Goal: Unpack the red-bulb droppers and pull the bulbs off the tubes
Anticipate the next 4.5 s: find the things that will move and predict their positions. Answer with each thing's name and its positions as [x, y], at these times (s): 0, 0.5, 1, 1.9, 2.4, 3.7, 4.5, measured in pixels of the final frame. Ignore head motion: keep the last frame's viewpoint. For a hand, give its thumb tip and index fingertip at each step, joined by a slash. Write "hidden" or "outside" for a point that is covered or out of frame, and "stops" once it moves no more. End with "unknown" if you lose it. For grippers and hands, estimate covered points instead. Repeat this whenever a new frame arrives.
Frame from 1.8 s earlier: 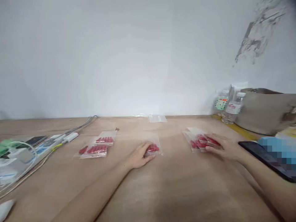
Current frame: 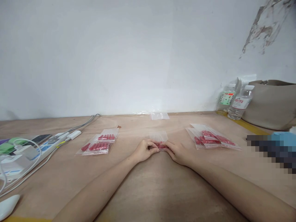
clear zip bag: [159, 141] [159, 141] [159, 139] [161, 148] [161, 147] [159, 145] [155, 141]
red-bulb dropper: hidden hidden hidden hidden hidden [170, 140] [177, 130]
red-bulb dropper: hidden hidden hidden hidden hidden [169, 142] [178, 131]
red-bulb dropper: hidden hidden hidden hidden hidden [170, 142] [179, 132]
red-bulb dropper: hidden hidden hidden hidden hidden [171, 143] [181, 132]
left hand: [161, 149]/[161, 150] [159, 147]/[160, 149] [161, 147]/[163, 149] [157, 154]/[161, 144] [155, 150]/[157, 142] [153, 147]/[155, 141] [149, 145]/[151, 139]
right hand: [165, 149]/[161, 148] [164, 151]/[162, 150] [164, 147]/[163, 149] [169, 146]/[167, 146] [167, 154]/[162, 144] [169, 142]/[167, 138] [177, 137]/[173, 132]

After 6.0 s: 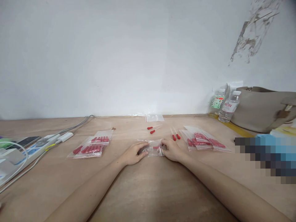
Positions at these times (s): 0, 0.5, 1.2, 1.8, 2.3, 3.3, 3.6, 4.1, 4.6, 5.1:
clear zip bag: [153, 148] [157, 144] [157, 144] [157, 144] [157, 144] [150, 154] [148, 154] [134, 140] [115, 136] [113, 136]
clear zip bag: [197, 134] [197, 134] [197, 134] [197, 134] [197, 134] [197, 134] [196, 133] [195, 123] [173, 133] [147, 145]
red-bulb dropper: [153, 128] [153, 128] [156, 128] [158, 131] [164, 135] stops
red-bulb dropper: [155, 130] [156, 130] [157, 129] [161, 135] [167, 136] stops
red-bulb dropper: [173, 135] [173, 135] [165, 134] [166, 135] [169, 136] stops
red-bulb dropper: [177, 134] [177, 134] [173, 136] stops
red-bulb dropper: [155, 148] [177, 126] [174, 132] [172, 134] [172, 135] stops
left hand: [148, 152]/[151, 144] [146, 137]/[147, 133] [156, 132]/[158, 129] [162, 134]/[161, 133] [166, 136]/[165, 132] [143, 155]/[146, 150] [139, 146]/[138, 144] [123, 137]/[127, 135] [111, 135]/[111, 131] [147, 157]/[149, 145]
right hand: [159, 149]/[159, 149] [177, 127]/[178, 126] [169, 138]/[169, 133] [173, 137]/[169, 133] [173, 140]/[169, 134] [164, 160]/[157, 156] [189, 137]/[190, 133] [199, 119]/[201, 119] unknown

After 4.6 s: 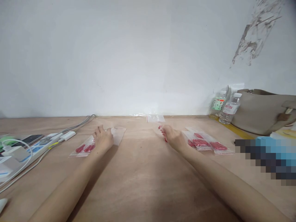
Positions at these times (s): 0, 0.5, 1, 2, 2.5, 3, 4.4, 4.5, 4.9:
clear zip bag: [173, 134] [148, 144] [150, 144] [148, 143] [148, 143] [152, 152] stops
left hand: [113, 134]/[113, 130] [149, 157]/[151, 144] [153, 152]/[156, 152] [152, 149]/[152, 152] [152, 150]/[153, 154] [148, 148]/[151, 146] [149, 157]/[150, 147] stops

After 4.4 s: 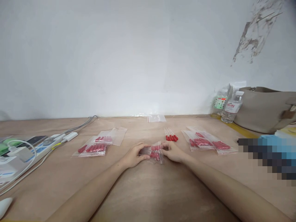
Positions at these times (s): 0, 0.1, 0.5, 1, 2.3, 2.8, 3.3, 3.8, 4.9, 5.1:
clear zip bag: [153, 152] [152, 152] [153, 153] [152, 153] [145, 147] [145, 147] [148, 148] [153, 154] [151, 155] [150, 155]
bunch of red-bulb droppers: hidden hidden [155, 153] [155, 151] [183, 129] [176, 136] stops
red-bulb dropper: hidden hidden hidden hidden [145, 149] [144, 149] [147, 149] [159, 152] [177, 135] [183, 136]
left hand: [150, 157]/[152, 147] [150, 156]/[152, 147] [150, 155]/[151, 149] [149, 153]/[151, 149] [142, 149]/[143, 146] [142, 149]/[143, 145] [144, 154]/[146, 145] [147, 158]/[152, 148] [154, 161]/[157, 150] [145, 146]/[145, 141]
right hand: [156, 152]/[155, 152] [157, 152]/[156, 150] [156, 161]/[155, 152] [154, 154]/[151, 153] [183, 129]/[180, 129] [175, 138]/[173, 136] [174, 141]/[177, 132] [157, 155]/[159, 155] [171, 135]/[173, 135] [186, 130]/[188, 130]

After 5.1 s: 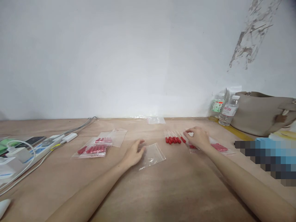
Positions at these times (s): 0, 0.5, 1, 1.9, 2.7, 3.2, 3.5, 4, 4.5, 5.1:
clear zip bag: [150, 157] [142, 155] [121, 138] [116, 139] stops
clear zip bag: [219, 147] [216, 147] [173, 133] [158, 156] [154, 160] [154, 160] [153, 159] [152, 160] [150, 156] [155, 155]
left hand: [145, 147]/[145, 142] [136, 146]/[134, 146] [125, 134]/[125, 130] [153, 161]/[156, 150] [160, 154]/[163, 155] [159, 153]/[162, 157] [160, 153]/[162, 157] [161, 156]/[161, 157] [155, 148]/[159, 149] [147, 158]/[151, 148]
right hand: [185, 132]/[187, 133] [206, 140]/[207, 140] [179, 137]/[176, 137] [166, 153]/[166, 156] [160, 157]/[165, 160] [167, 159]/[164, 160] [165, 158]/[164, 158] [165, 157]/[163, 160] [166, 157]/[165, 160] [164, 155]/[160, 149]

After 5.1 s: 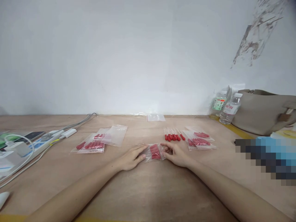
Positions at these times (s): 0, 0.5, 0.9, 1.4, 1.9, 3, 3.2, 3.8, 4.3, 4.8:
small bunch of red-bulb droppers: hidden hidden [156, 149] [161, 149] [166, 144] [183, 134] [181, 137] stops
right hand: [163, 152]/[158, 146] [160, 160]/[159, 151] [158, 160]/[159, 151] [162, 154]/[163, 149] [165, 147]/[165, 144] [180, 133]/[177, 133] [169, 144]/[169, 146] [160, 157]/[161, 152] [160, 160]/[163, 156] [161, 153]/[161, 150]

